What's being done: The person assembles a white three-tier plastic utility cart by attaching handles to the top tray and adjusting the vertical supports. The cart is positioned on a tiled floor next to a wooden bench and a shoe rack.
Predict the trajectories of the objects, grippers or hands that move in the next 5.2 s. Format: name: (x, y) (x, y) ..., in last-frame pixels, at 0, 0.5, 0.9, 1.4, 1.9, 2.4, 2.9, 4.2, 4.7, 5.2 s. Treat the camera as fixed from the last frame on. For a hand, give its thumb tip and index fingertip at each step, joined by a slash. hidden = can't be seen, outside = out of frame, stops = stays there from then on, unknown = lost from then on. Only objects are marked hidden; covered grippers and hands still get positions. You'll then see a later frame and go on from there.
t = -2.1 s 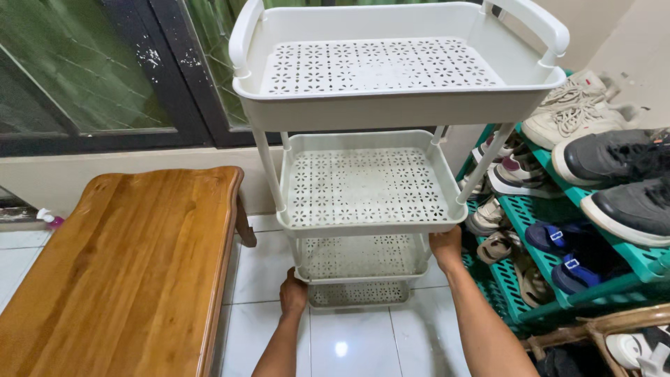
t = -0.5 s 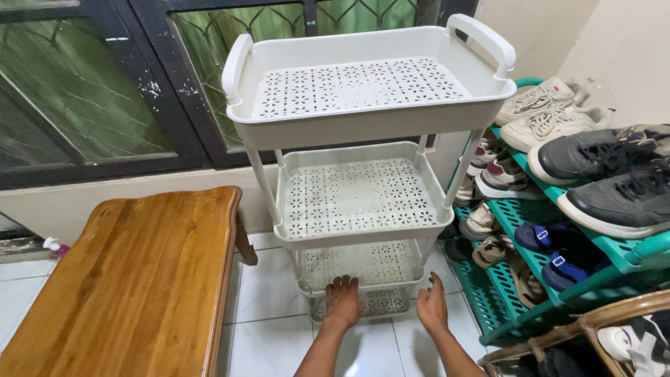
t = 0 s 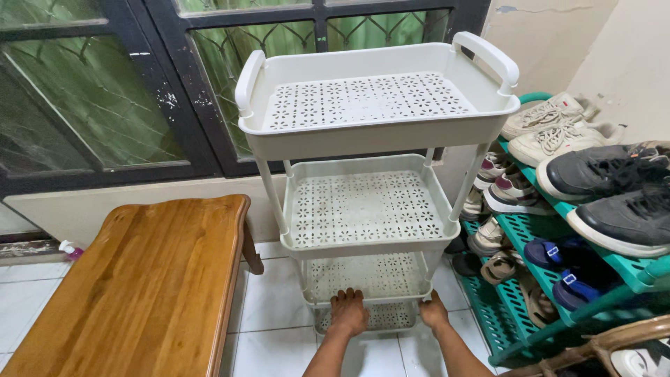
white tiered plastic utility cart: (366, 197) (367, 197) (370, 203) (364, 202) (365, 206) (363, 203) (359, 211) (362, 210) (364, 208) (361, 213)
left hand: (367, 311)/(359, 295) (374, 313)/(364, 294) (381, 263)/(374, 242) (369, 245)/(355, 242) (322, 220)/(315, 196) (311, 207)/(304, 189) (306, 225)/(302, 210) (333, 223)/(331, 234) (364, 282)/(362, 255) (363, 290)/(357, 266)
right hand: (414, 293)/(426, 281) (438, 278)/(443, 264) (443, 258)/(441, 247) (437, 275)/(431, 267) (390, 305)/(387, 294) (341, 302)/(344, 293) (392, 279)/(398, 281) (412, 226)/(409, 233) (410, 237)/(416, 243) (390, 288)/(406, 265)

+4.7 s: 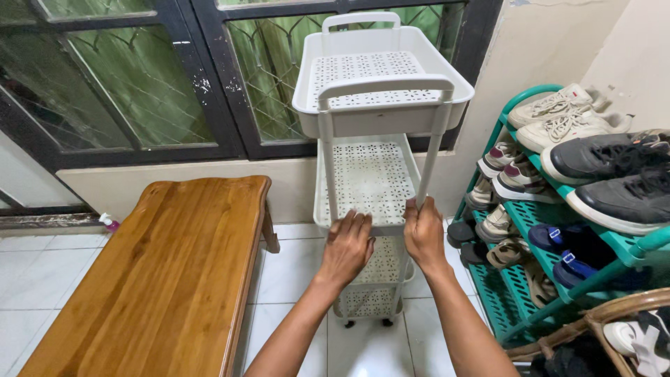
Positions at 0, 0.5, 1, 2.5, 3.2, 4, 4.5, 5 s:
left hand: (370, 240)/(368, 215) (368, 241)/(363, 218) (364, 131)/(367, 101) (363, 123)/(368, 98) (361, 132)/(367, 104) (369, 138)/(374, 105) (342, 213)/(328, 201) (339, 261)/(333, 251)
right hand: (410, 202)/(415, 208) (392, 244)/(405, 223) (391, 239)/(399, 221) (422, 142)/(464, 112) (432, 220)/(466, 203) (406, 251)/(410, 238) (405, 250)/(410, 238) (407, 256)/(406, 241)

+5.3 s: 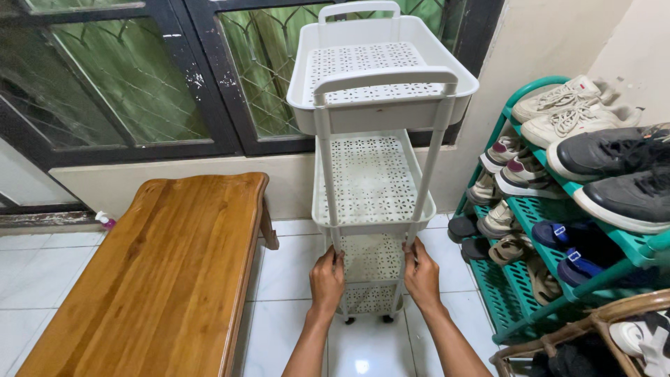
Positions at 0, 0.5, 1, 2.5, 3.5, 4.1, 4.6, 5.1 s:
left hand: (340, 254)/(335, 244) (342, 268)/(336, 257) (343, 271)/(337, 262) (346, 273)/(334, 261) (418, 238)/(400, 223) (359, 220)/(343, 222) (353, 222)/(341, 217) (304, 198)/(303, 192)
right hand: (408, 249)/(410, 235) (408, 254)/(410, 237) (408, 260)/(409, 246) (415, 261)/(414, 243) (424, 195)/(424, 191) (391, 214)/(389, 206) (417, 197)/(422, 181) (393, 214)/(397, 203)

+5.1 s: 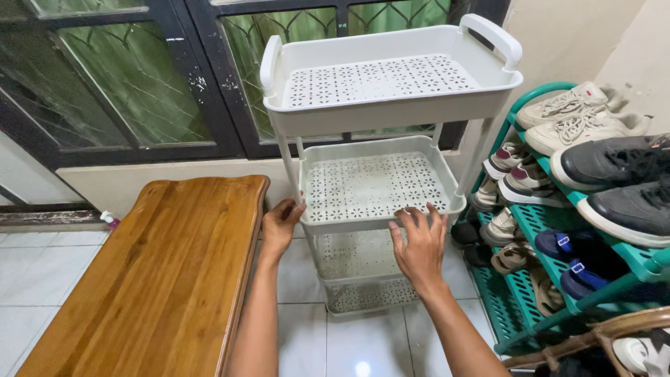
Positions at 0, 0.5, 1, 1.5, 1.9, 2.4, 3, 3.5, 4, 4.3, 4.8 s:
left hand: (303, 207)/(302, 200) (300, 204)/(300, 196) (301, 165)/(288, 153) (304, 138)/(303, 147) (304, 142)/(303, 148) (301, 141)/(300, 148) (301, 141)/(296, 153) (300, 141)/(296, 151) (298, 143)/(295, 151) (298, 142)/(295, 152) (308, 152)/(275, 143)
right hand: (392, 226)/(397, 214) (392, 231)/(393, 217) (395, 228)/(398, 211) (397, 224)/(398, 211) (397, 226)/(398, 212) (411, 217)/(418, 201) (484, 133)/(479, 122) (484, 134)/(484, 122) (485, 135)/(479, 122) (483, 137)/(476, 129) (481, 138)/(480, 128)

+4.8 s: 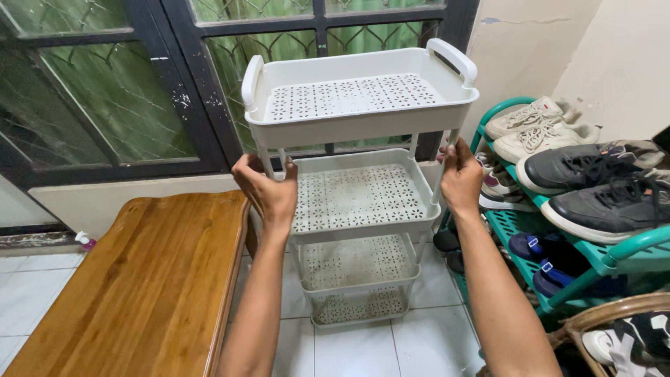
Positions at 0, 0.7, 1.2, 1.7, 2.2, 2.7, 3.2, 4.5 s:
left hand: (291, 163)/(259, 155) (356, 134)/(361, 104) (360, 136)/(364, 105) (358, 134)/(364, 105) (268, 68)/(245, 47) (259, 77)/(252, 73) (258, 74)/(254, 73) (332, 139)/(333, 109)
right hand: (450, 147)/(448, 138) (448, 149)/(448, 149) (477, 65)/(482, 49) (472, 63)/(463, 61) (473, 62)/(464, 63) (474, 65)/(465, 65) (476, 64)/(468, 66) (479, 65)/(477, 63)

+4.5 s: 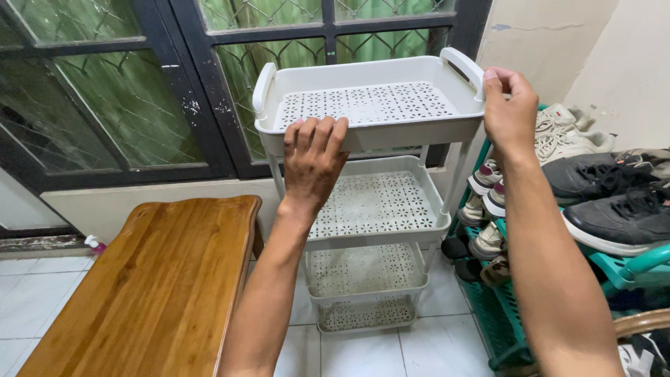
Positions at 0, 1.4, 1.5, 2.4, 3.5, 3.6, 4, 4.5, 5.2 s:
left hand: (341, 147)/(343, 118) (345, 149)/(345, 118) (346, 148)/(345, 117) (345, 149)/(346, 119) (343, 148)/(345, 118) (340, 147)/(342, 116) (340, 146)/(342, 116) (329, 171)/(308, 148) (296, 229)/(294, 225)
right hand: (491, 74)/(488, 72) (444, 201)/(448, 200) (444, 201)/(447, 201) (445, 233)/(444, 218) (438, 237)/(440, 227) (437, 239)/(439, 228) (433, 238)/(436, 225) stops

